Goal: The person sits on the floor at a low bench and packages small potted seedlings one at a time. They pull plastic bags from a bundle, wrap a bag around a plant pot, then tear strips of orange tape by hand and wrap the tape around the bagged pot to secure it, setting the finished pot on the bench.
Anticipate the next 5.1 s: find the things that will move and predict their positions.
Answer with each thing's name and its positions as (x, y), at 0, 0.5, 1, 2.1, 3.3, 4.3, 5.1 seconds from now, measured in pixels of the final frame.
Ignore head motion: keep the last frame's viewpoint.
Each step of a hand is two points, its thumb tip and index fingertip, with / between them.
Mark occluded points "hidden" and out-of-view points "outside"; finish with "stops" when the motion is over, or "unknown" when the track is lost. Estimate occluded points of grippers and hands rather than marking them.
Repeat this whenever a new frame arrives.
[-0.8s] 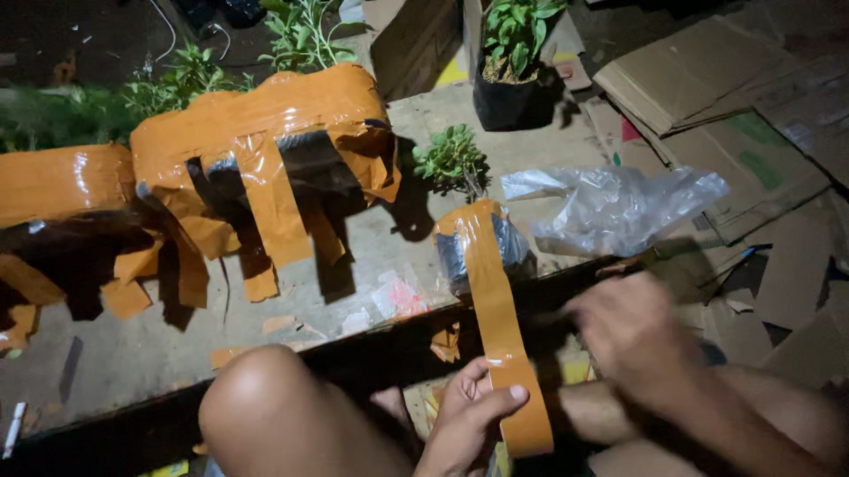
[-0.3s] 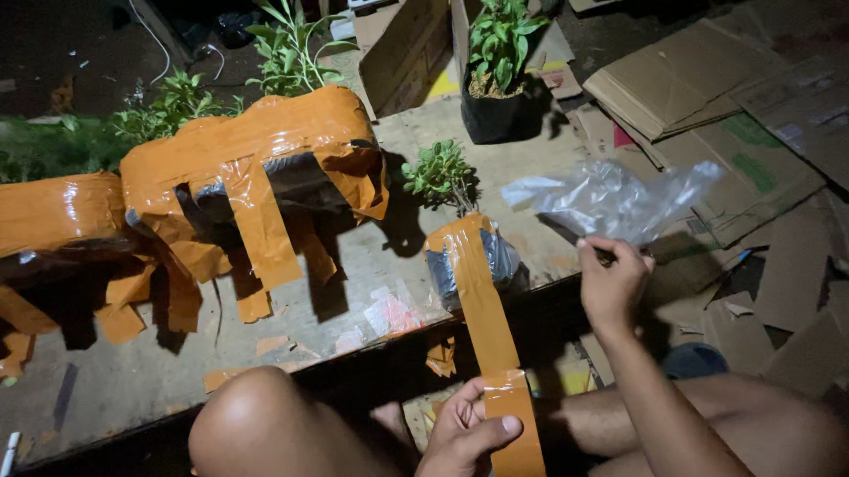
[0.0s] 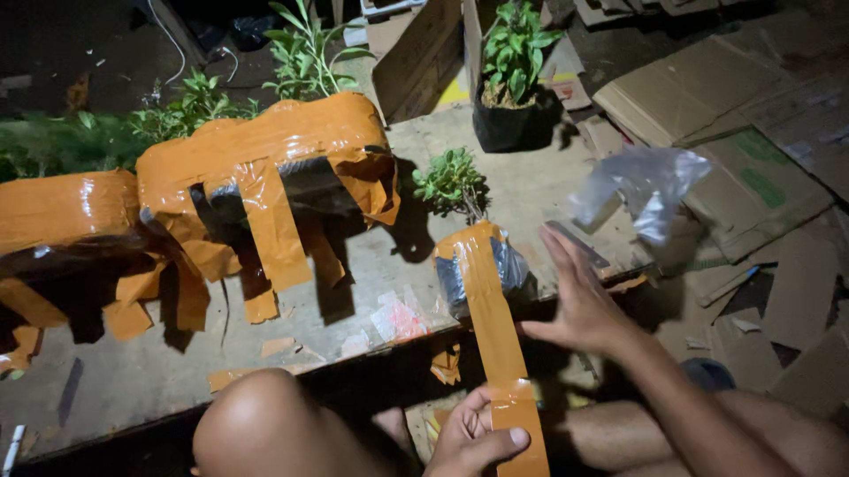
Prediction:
orange tape roll: (517, 435) (492, 448) hidden (393, 284) (565, 214) (500, 295) (495, 296)
small seedling in plastic-wrapped pot: (480, 269) (497, 265) (491, 260) (493, 283) (493, 283) (460, 261) (461, 266)
clear plastic bag: (642, 188) (615, 177) stops
left hand: (517, 437)/(519, 389) (495, 460)/(501, 415) (485, 471)/(490, 420) (420, 292)/(371, 251) (579, 277)/(552, 168) (476, 220)/(467, 214) (476, 219)/(503, 209)
right hand: (526, 317)/(548, 236) (504, 308)/(505, 218) (518, 286)/(472, 250) (534, 305)/(553, 267) (566, 306)/(613, 228) (498, 276)/(488, 276) (499, 274)/(486, 289)

